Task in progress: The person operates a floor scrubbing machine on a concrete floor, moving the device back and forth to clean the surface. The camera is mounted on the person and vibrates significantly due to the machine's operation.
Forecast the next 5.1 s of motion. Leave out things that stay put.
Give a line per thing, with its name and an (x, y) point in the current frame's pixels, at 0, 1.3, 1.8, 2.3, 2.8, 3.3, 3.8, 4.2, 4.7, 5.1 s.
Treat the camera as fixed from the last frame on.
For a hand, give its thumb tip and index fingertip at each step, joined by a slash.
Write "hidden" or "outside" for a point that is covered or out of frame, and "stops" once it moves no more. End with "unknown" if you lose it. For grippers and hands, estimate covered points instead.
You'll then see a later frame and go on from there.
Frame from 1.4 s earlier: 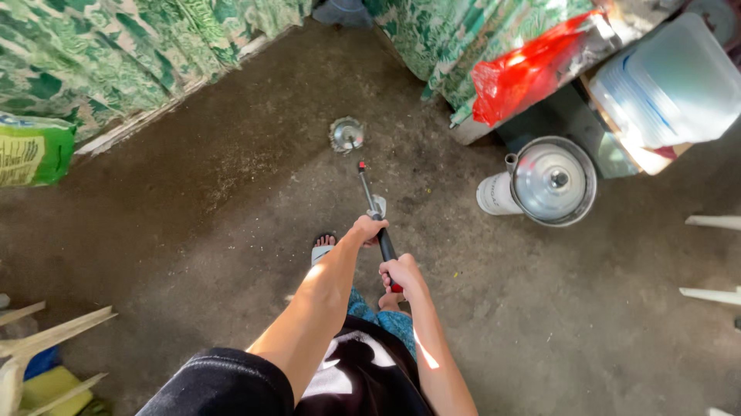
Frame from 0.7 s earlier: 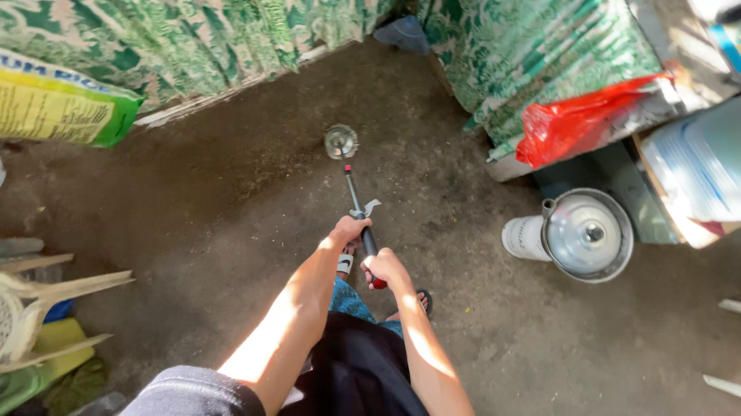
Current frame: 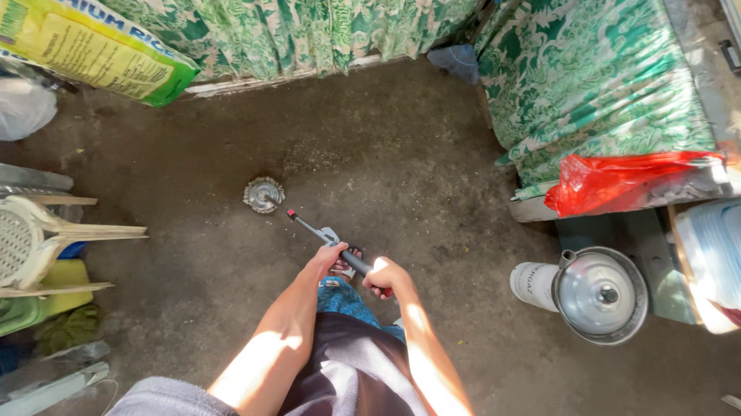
spin mop with round head and red-black handle: (306, 225) (454, 227) (316, 216) (321, 215) (451, 221) (475, 231) (354, 190) (282, 237) (344, 213) (454, 215)
left hand: (347, 244)/(348, 255) (455, 269)/(440, 275) (352, 239)/(346, 250) (362, 238)/(358, 250) (460, 259)/(447, 269) (471, 271)/(456, 275) (375, 224)/(367, 236) (328, 244)/(322, 258) (379, 242)/(372, 252) (455, 263)/(445, 267)
right hand: (368, 286)/(373, 287) (443, 313)/(445, 319) (364, 286)/(369, 288) (379, 283)/(384, 285) (451, 306)/(452, 312) (457, 309)/(460, 316) (376, 266)/(381, 271) (354, 277)/(359, 277) (392, 285)/(395, 289) (438, 296)/(437, 303)

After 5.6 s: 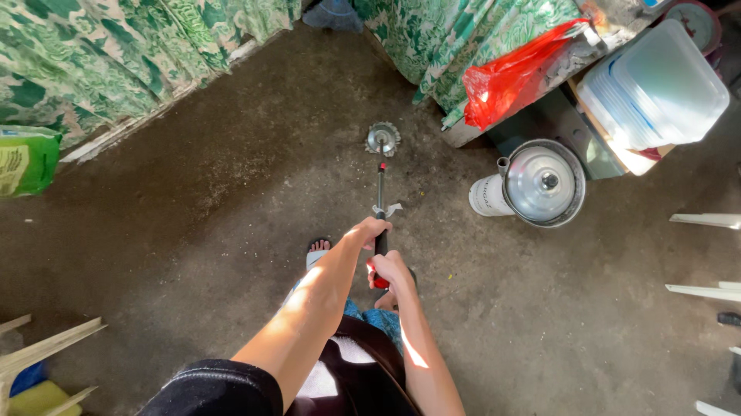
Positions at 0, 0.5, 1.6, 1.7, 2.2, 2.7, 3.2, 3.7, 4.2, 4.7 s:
spin mop with round head and red-black handle: (381, 187) (249, 200) (322, 180) (353, 178) (406, 184) (291, 181) (205, 236) (290, 183) (444, 191) (396, 184)
left hand: (392, 228)/(386, 234) (292, 228)/(291, 239) (357, 213)/(351, 223) (380, 214)/(375, 224) (417, 222)/(409, 232) (316, 217)/(311, 229) (261, 246)/(261, 256) (328, 215)/(324, 228) (451, 228)/(439, 234) (405, 220)/(394, 227)
right hand: (372, 263)/(372, 271) (291, 271)/(294, 274) (350, 254)/(353, 257) (372, 255)/(374, 259) (406, 262)/(406, 268) (304, 260)/(305, 266) (277, 278)/(280, 279) (326, 259)/(329, 262) (433, 260)/(434, 267) (392, 257)/(392, 264)

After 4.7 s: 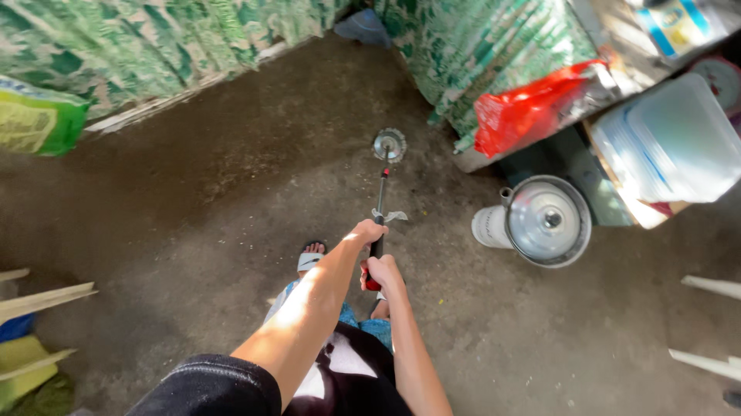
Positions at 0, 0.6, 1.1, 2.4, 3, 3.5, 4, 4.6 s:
spin mop with round head and red-black handle: (382, 193) (170, 245) (178, 251) (348, 180) (181, 251) (192, 236) (362, 183) (394, 197)
left hand: (388, 230)/(378, 236) (231, 246)/(232, 258) (237, 250)/(240, 261) (366, 223)/(356, 231) (240, 252)/(244, 263) (257, 241)/(260, 248) (384, 226)/(374, 237) (401, 240)/(389, 247)
right hand: (367, 265)/(365, 271) (247, 278)/(252, 280) (255, 280)/(259, 278) (350, 262)/(352, 270) (257, 280)/(258, 278) (275, 273)/(278, 273) (363, 266)/(364, 270) (377, 275)/(378, 280)

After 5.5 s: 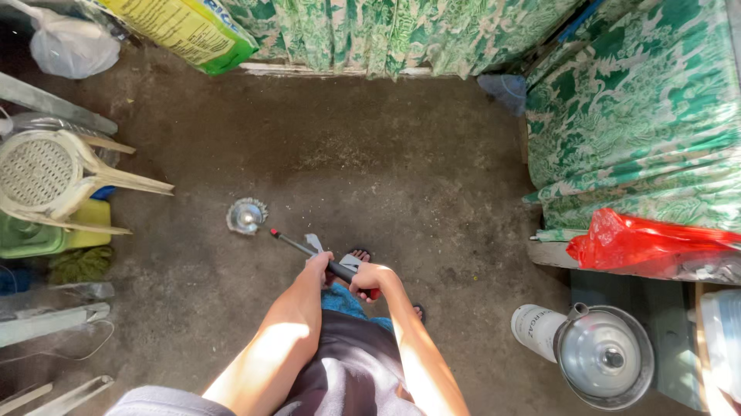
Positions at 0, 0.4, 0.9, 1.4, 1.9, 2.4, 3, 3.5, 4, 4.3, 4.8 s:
spin mop with round head and red-black handle: (293, 243) (342, 232) (509, 270) (526, 289) (394, 224) (314, 244) (448, 250) (512, 288) (426, 218) (356, 207) (303, 237)
left hand: (334, 254)/(333, 261) (378, 254)/(379, 256) (493, 309)/(481, 312) (504, 320)/(487, 322) (408, 261)/(399, 270) (356, 258)/(357, 265) (458, 291)/(448, 298) (494, 321)/(479, 323) (425, 256)/(414, 264) (375, 241)/(368, 250) (349, 251)/(352, 256)
right hand: (352, 291)/(357, 291) (391, 307)/(397, 309) (469, 350)/(468, 358) (476, 347)/(474, 353) (404, 309)/(409, 314) (371, 308)/(376, 309) (454, 347)/(459, 350) (479, 365)/(485, 368) (410, 298)/(409, 305) (373, 286)/(374, 289) (367, 296)/(373, 299)

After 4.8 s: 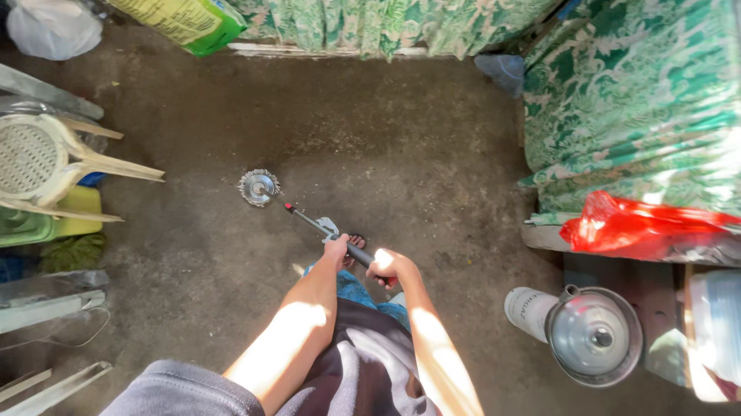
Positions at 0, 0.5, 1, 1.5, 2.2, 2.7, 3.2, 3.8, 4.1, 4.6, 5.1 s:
spin mop with round head and red-black handle: (306, 218) (431, 208) (541, 272) (462, 212) (316, 203) (403, 200) (527, 271) (444, 208) (348, 184) (294, 218) (435, 189)
left hand: (351, 233)/(355, 238) (447, 254)/(436, 261) (519, 308)/(500, 306) (457, 252)/(442, 259) (358, 227)/(356, 235) (425, 244)/(416, 253) (508, 313)/(489, 310) (440, 250)/(422, 253) (373, 222)/(367, 232) (344, 236)/(344, 244) (456, 232)/(447, 243)
right hand: (370, 276)/(376, 279) (441, 301)/(443, 303) (504, 331)/(500, 334) (443, 290)/(445, 294) (367, 271)/(372, 273) (426, 289)/(429, 294) (488, 345)/(487, 353) (416, 288)/(418, 295) (370, 266)/(375, 270) (363, 270)/(369, 272) (457, 276)/(457, 282)

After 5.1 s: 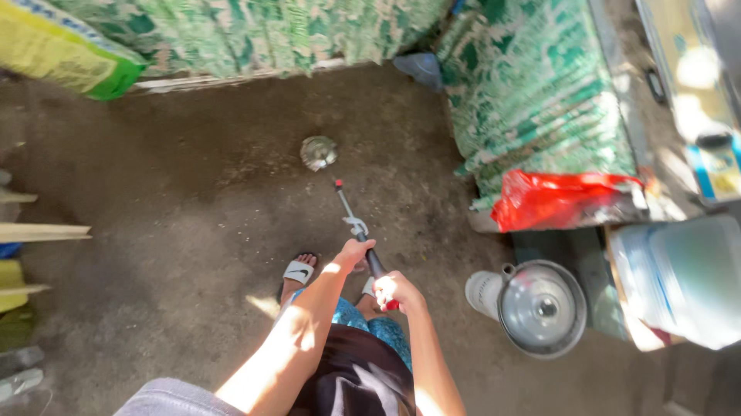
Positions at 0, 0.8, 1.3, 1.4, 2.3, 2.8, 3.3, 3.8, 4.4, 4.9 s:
spin mop with round head and red-black handle: (345, 202) (347, 198) (240, 216) (246, 209) (421, 200) (359, 197) (236, 211) (274, 205) (428, 217) (342, 197)
left hand: (375, 240)/(370, 251) (358, 243)/(350, 253) (283, 240)/(284, 249) (294, 234)/(296, 244) (423, 249)/(412, 253) (357, 243)/(351, 251) (272, 248)/(270, 258) (315, 235)/(312, 246) (427, 265)/(416, 269) (353, 239)/(346, 245)
right hand: (375, 284)/(376, 291) (337, 286)/(342, 289) (294, 279)/(300, 284) (308, 274)/(311, 278) (406, 280)/(407, 285) (331, 276)/(329, 281) (265, 294)/(266, 291) (317, 280)/(320, 284) (404, 297)/(404, 302) (330, 274)/(331, 280)

